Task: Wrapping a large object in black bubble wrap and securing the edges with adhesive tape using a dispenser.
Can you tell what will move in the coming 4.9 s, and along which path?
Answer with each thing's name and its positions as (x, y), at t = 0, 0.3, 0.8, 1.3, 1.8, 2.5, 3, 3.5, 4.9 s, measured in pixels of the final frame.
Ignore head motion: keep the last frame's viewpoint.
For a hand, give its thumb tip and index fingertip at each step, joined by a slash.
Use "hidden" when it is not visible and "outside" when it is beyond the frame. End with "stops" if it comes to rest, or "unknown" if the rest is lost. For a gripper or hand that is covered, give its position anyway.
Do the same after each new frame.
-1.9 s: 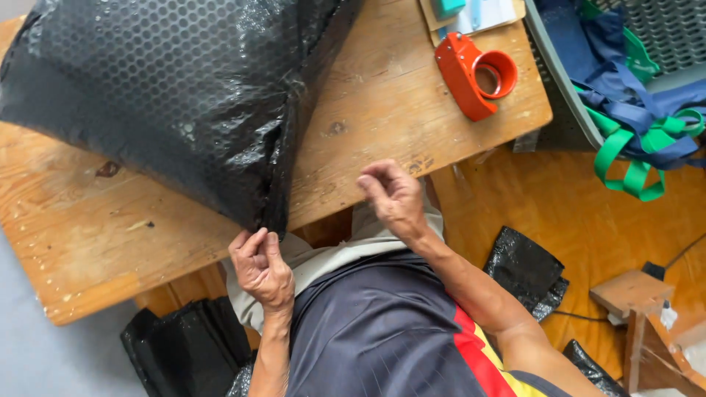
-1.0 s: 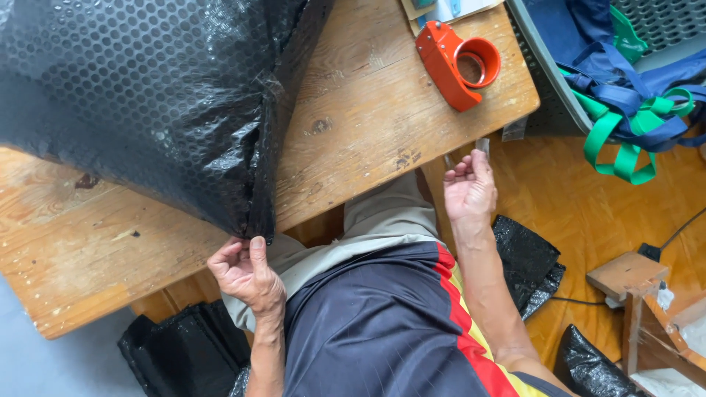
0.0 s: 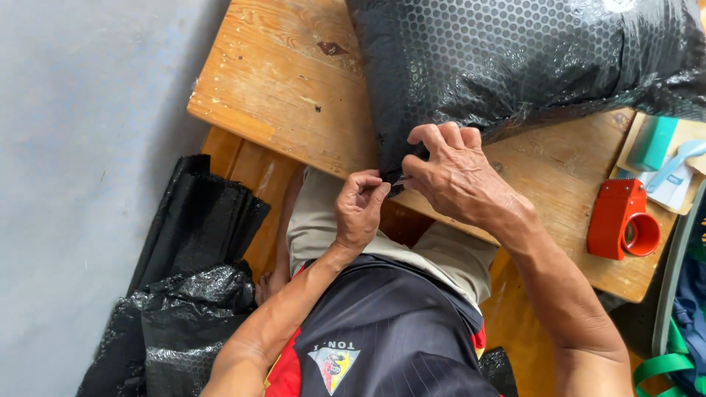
large black bubble-wrapped package: (513, 50) (510, 43) (520, 44) (515, 46) (511, 47) (516, 53) (514, 59) (503, 63) (511, 69)
left hand: (386, 185)/(380, 183) (389, 184)/(388, 178) (389, 185)/(390, 178) (394, 186)/(377, 173) (392, 185)/(376, 176) (396, 187)/(394, 174) (396, 189)/(394, 170) (392, 189)/(390, 171) (391, 176)/(375, 162)
right hand: (408, 182)/(416, 173) (403, 183)/(411, 176) (401, 181)/(409, 169) (395, 184)/(409, 172) (393, 180)/(404, 144) (392, 165)/(410, 145) (399, 172)/(409, 150) (400, 174)/(404, 160) (409, 160)/(432, 139)

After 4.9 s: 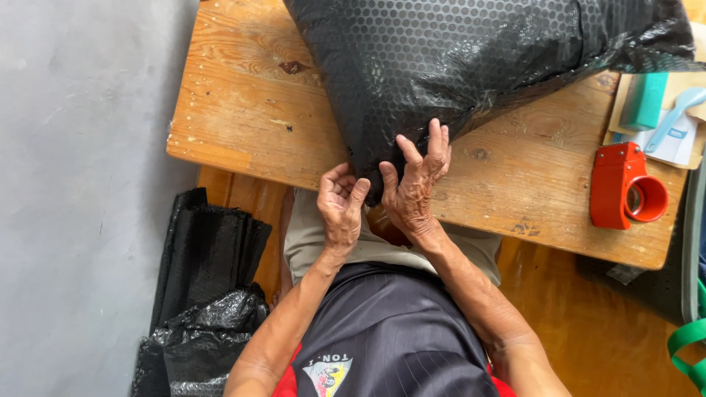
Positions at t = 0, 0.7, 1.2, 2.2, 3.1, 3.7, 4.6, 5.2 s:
large black bubble-wrapped package: (463, 50) (426, 55) (427, 72) (434, 77) (432, 75) (434, 77) (443, 72) (447, 74)
left hand: (366, 180)/(350, 168) (243, 52)/(239, 43) (409, 170)/(401, 158) (432, 211)/(440, 202) (444, 221)/(447, 212) (461, 215)/(452, 231) (464, 226)/(483, 212) (476, 212)/(491, 216)
right hand: (379, 161)/(397, 136) (609, 201)/(620, 192) (492, 217)/(521, 201) (457, 208)/(507, 189) (462, 211)/(505, 204) (449, 245)/(453, 218) (448, 241)/(484, 217) (455, 236)/(470, 225)

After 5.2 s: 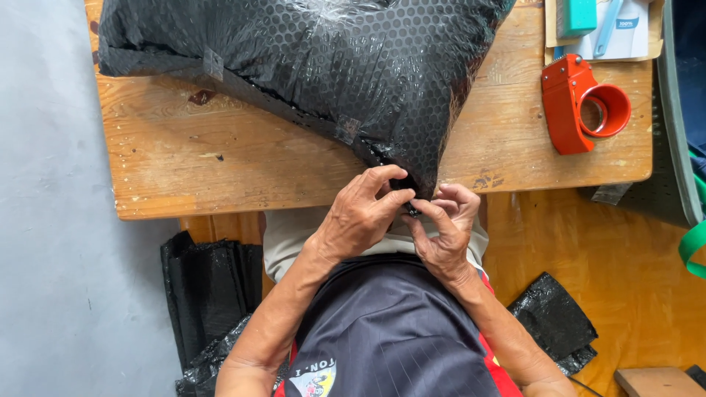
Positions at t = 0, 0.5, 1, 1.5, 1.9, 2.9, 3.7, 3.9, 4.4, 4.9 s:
large black bubble-wrapped package: (320, 55) (322, 53) (317, 45) (321, 42) (322, 39) (322, 35) (315, 28) (319, 21) (333, 9) (316, 19)
left hand: (400, 191)/(416, 190) (392, 203)/(384, 213) (394, 202)/(389, 213) (406, 194)/(409, 206) (406, 199)/(412, 207) (443, 176)/(449, 155) (425, 190)/(401, 187) (432, 189)/(410, 179) (433, 190)/(410, 180) (427, 190)/(399, 180)
right hand: (402, 214)/(413, 199) (410, 198)/(398, 192) (397, 207)/(397, 183) (410, 211)/(410, 200) (405, 213)/(411, 187) (431, 191)/(449, 178) (428, 180)/(433, 176) (432, 185)/(435, 179) (636, 201)/(608, 198) (614, 192)/(609, 196)

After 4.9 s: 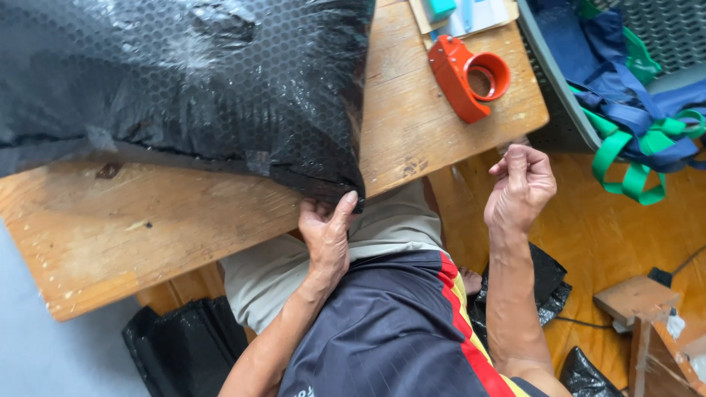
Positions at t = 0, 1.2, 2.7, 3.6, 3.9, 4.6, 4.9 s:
large black bubble-wrapped package: (193, 72) (179, 92) (192, 86) stops
strip of clear tape: (515, 144) (342, 189) (357, 183) (352, 185) stops
right hand: (517, 145)/(515, 150) (344, 196)/(358, 192) (347, 188)/(371, 157) (364, 180)/(367, 158) (363, 207)/(363, 189) (359, 193)/(358, 188) (355, 185)/(364, 173)

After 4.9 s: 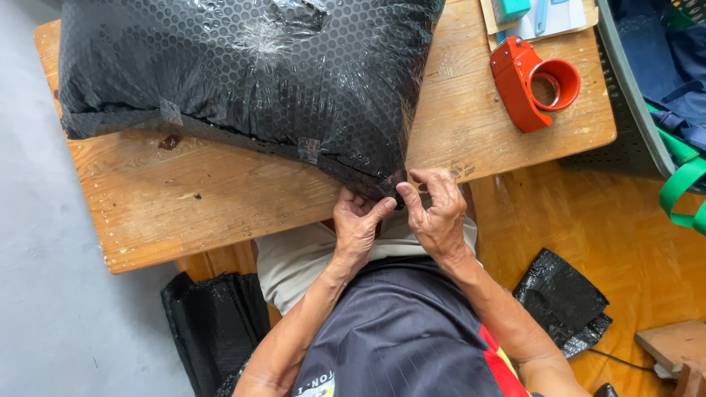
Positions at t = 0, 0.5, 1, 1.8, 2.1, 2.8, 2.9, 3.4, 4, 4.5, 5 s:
large black bubble-wrapped package: (254, 68) (259, 67) (259, 64) (274, 55) (280, 53) outside outside (281, 102) (276, 91) (266, 110) (485, 125)
strip of clear tape: (390, 185) (390, 184) (393, 183) (425, 189) (435, 185) hidden hidden hidden hidden hidden hidden
left hand: (397, 198)/(374, 182) (398, 194)/(377, 184) (361, 187)/(372, 199) (391, 192)/(399, 202) (222, 140)/(219, 113) outside/(37, 16) outside/(36, 68) (139, 163)/(104, 134) (208, 139)/(158, 75) (124, 175)/(141, 176) (274, 208)/(269, 124)
right hand: (396, 183)/(407, 173) (381, 173)/(401, 176) (378, 186)/(405, 178) (426, 190)/(425, 184) (470, 147)/(459, 127) outside outside (379, 114)/(405, 26) (359, 111)/(376, 35) (462, 64)/(461, 57) (702, 322)/(653, 256)

